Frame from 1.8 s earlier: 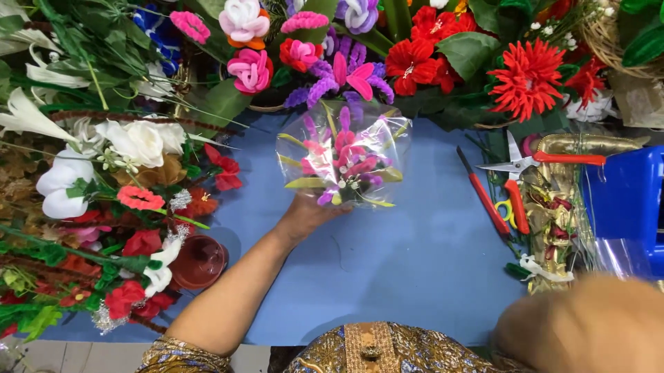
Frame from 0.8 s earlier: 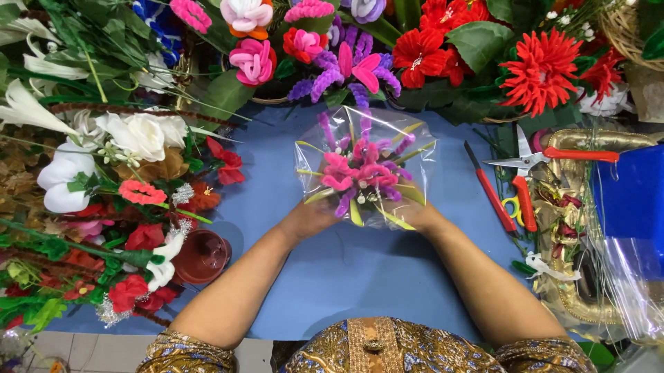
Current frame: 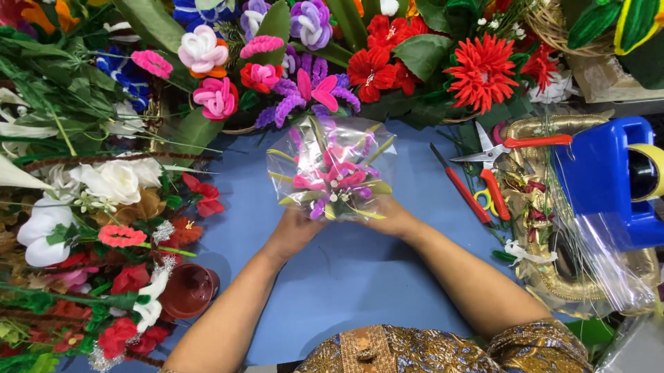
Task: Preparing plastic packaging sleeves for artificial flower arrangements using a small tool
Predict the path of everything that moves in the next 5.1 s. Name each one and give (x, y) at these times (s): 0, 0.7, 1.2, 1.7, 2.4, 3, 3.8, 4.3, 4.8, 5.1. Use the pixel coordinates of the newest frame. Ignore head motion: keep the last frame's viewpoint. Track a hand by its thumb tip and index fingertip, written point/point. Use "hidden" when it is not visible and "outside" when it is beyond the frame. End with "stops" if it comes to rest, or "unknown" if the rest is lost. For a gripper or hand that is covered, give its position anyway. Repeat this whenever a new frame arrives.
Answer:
cellophane-wrapped pink and purple flower arrangement: (332, 172) (325, 174) (339, 186) (270, 181) (216, 185) (200, 193) stops
potted purple and pink pipe-cleaner flower: (309, 93) (309, 93) (309, 93) (309, 93) (309, 93) (309, 93) (309, 93) (307, 92) (332, 135) (349, 171)
left hand: (339, 218)/(338, 201) (341, 215)/(337, 196) (324, 204)/(318, 189) (287, 214)/(278, 199) (244, 224)/(232, 221) (236, 233)/(220, 219) (308, 247)/(274, 220) (310, 193)/(283, 164) (312, 193)/(287, 167) (286, 190)/(280, 165)
right hand: (349, 216)/(344, 185) (348, 213)/(344, 178) (341, 212)/(336, 185) (333, 211)/(328, 182) (262, 206)/(253, 170) (246, 215)/(241, 185) (311, 146)/(335, 124) (294, 123)/(321, 108) (321, 167)/(340, 137) (341, 207)/(355, 174)

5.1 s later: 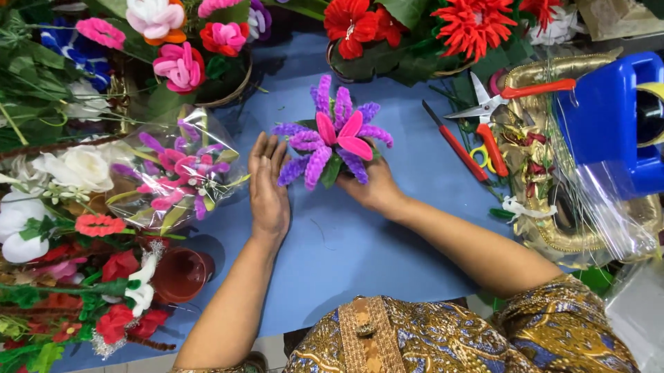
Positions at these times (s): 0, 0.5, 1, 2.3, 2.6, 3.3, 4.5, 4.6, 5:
potted purple and pink pipe-cleaner flower: (333, 138) (333, 137) (329, 139) (331, 139) (330, 138) (326, 133) (307, 122) (303, 119) (288, 109)
clear plastic sleeve: (612, 210) (612, 210) (609, 211) (608, 189) (545, 176) (376, 139) (410, 153) (408, 154) (406, 164)
left hand: (267, 163)/(258, 137) (263, 166)/(274, 138) (263, 166)/(279, 138) (323, 183)/(305, 145) (337, 181)/(312, 146) (348, 166)/(324, 150) (347, 181)/(338, 155) (345, 177)/(332, 149) (361, 184)/(345, 146)
right hand: (328, 177)/(340, 140) (385, 207)/(389, 168) (625, 215)/(643, 209) (613, 203)/(611, 203) (646, 181)/(637, 183) (384, 127)/(379, 134) (419, 141)/(405, 155) (416, 140)/(402, 153) (413, 145)/(404, 161)

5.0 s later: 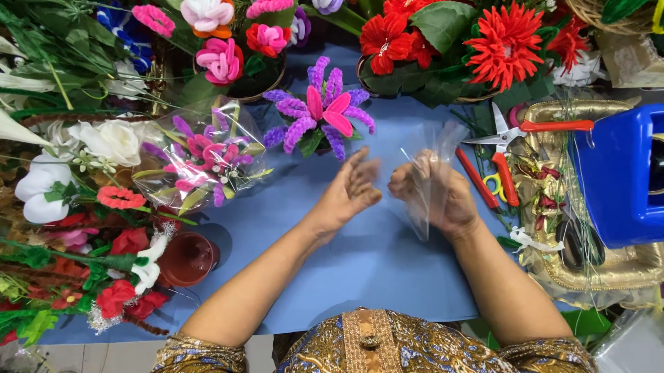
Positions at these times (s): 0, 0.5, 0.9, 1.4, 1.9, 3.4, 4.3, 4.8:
potted purple and pink pipe-cleaner flower: (320, 112) (320, 112) (320, 112) (320, 112) (317, 108) (308, 103) stops
clear plastic sleeve: (425, 176) (399, 168) (399, 165) (410, 170) (420, 154) (387, 152) (331, 102) (337, 104)
left hand: (378, 190)/(365, 153) (351, 173)/(350, 167) (338, 163)/(343, 161) (371, 200)/(367, 213) (346, 173)/(340, 155) (324, 186)/(371, 173) (355, 206)/(349, 141) (343, 175)/(344, 141)
right hand: (434, 159)/(422, 173) (470, 127)/(455, 124) (471, 125)/(470, 115) (369, 217)/(369, 186) (403, 178)/(404, 174) (390, 242)/(383, 224) (399, 182)/(382, 172) (395, 179)/(383, 155)

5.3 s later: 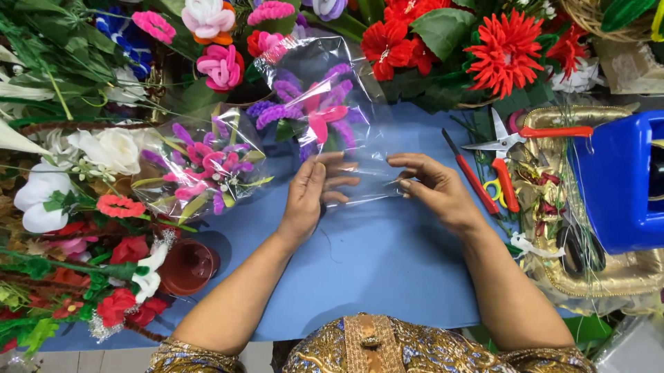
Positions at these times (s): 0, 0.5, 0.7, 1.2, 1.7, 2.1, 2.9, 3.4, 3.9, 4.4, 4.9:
clear plastic sleeve: (334, 119) (333, 119) (329, 116) (329, 120) (324, 120) (320, 122) (334, 119) (364, 110) (352, 79) (341, 100) (345, 102)
small red-handled knife: (470, 173) (470, 173) (470, 173) (456, 151) (446, 163) (421, 186) (416, 178) (433, 153) (427, 140) (423, 149) (428, 157)
left hand: (320, 164)/(342, 154) (355, 188)/(366, 174) (359, 192)/(361, 164) (345, 174)/(360, 160) (338, 172)/(351, 148) (344, 178)/(354, 151) (369, 191)/(369, 183) (382, 153)/(373, 91) (329, 106)/(324, 61) (336, 160)/(332, 138) (353, 162)/(363, 151)
right hand: (401, 184)/(391, 162) (399, 183)/(394, 154) (397, 186)/(390, 155) (453, 160)/(462, 144) (441, 165)/(438, 146) (398, 181)/(395, 174) (391, 178)/(390, 169) (405, 145)/(407, 118) (397, 136)/(401, 103) (393, 146)/(395, 121) (398, 157)/(399, 137)

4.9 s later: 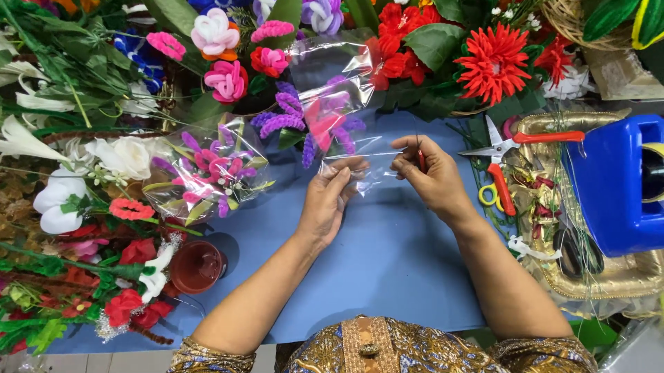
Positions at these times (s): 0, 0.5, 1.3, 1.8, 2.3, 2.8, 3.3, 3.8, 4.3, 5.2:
clear plastic sleeve: (342, 112) (342, 113) (352, 118) (361, 115) (364, 115) (373, 119) (361, 117) (355, 113) (340, 107) (340, 106)
small red-handled knife: (421, 162) (422, 165) (421, 169) (427, 168) (427, 167) (419, 171) (422, 169) (416, 179) (391, 192) (388, 182)
left hand: (351, 167)/(361, 157) (369, 168)/(368, 166) (364, 154)/(369, 159) (392, 178)/(383, 164) (384, 171)/(379, 162) (387, 175)/(377, 165) (378, 164)/(373, 160) (376, 162)/(362, 149) (363, 151)/(351, 141) (363, 154)/(349, 142)
right hand: (394, 163)/(394, 144) (393, 167)/(394, 144) (392, 171)/(396, 147) (398, 172)/(402, 149) (398, 167)/(401, 152) (389, 174)/(393, 168) (401, 165)/(397, 159) (390, 179)/(387, 166) (390, 191)/(369, 197) (386, 183)/(372, 177)

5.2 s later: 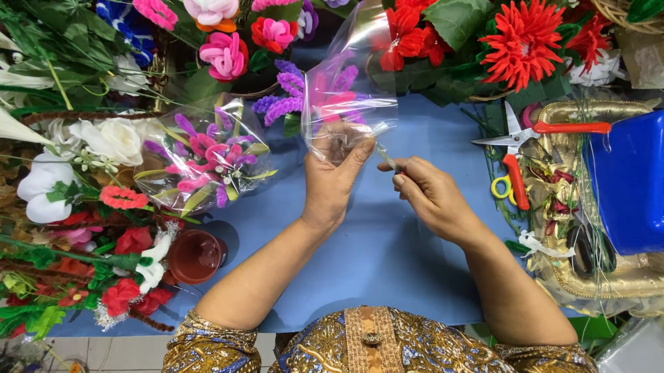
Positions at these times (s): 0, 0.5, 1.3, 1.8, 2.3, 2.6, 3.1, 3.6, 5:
clear plastic sleeve: (351, 88) (363, 94) (355, 93) (365, 96) (365, 99) (364, 99) (372, 97) (362, 100) (368, 87)
small red-handled knife: (399, 174) (413, 166) (431, 156) (433, 159) (432, 164) (434, 162) (443, 158) (434, 162) (432, 173)
left hand: (374, 143)/(359, 129) (382, 148)/(369, 130) (336, 127)/(352, 105) (365, 141)/(371, 127) (386, 153)/(379, 107) (381, 153)/(367, 105) (361, 134)/(367, 103) (324, 113)/(317, 67) (340, 99)/(298, 43)
right hand: (398, 176)/(382, 168) (406, 167)/(397, 145) (426, 155)/(422, 131) (429, 160)/(425, 138) (425, 170)/(422, 144) (431, 170)/(425, 145) (440, 162)/(435, 139) (433, 168)/(425, 150) (432, 183)/(422, 162)

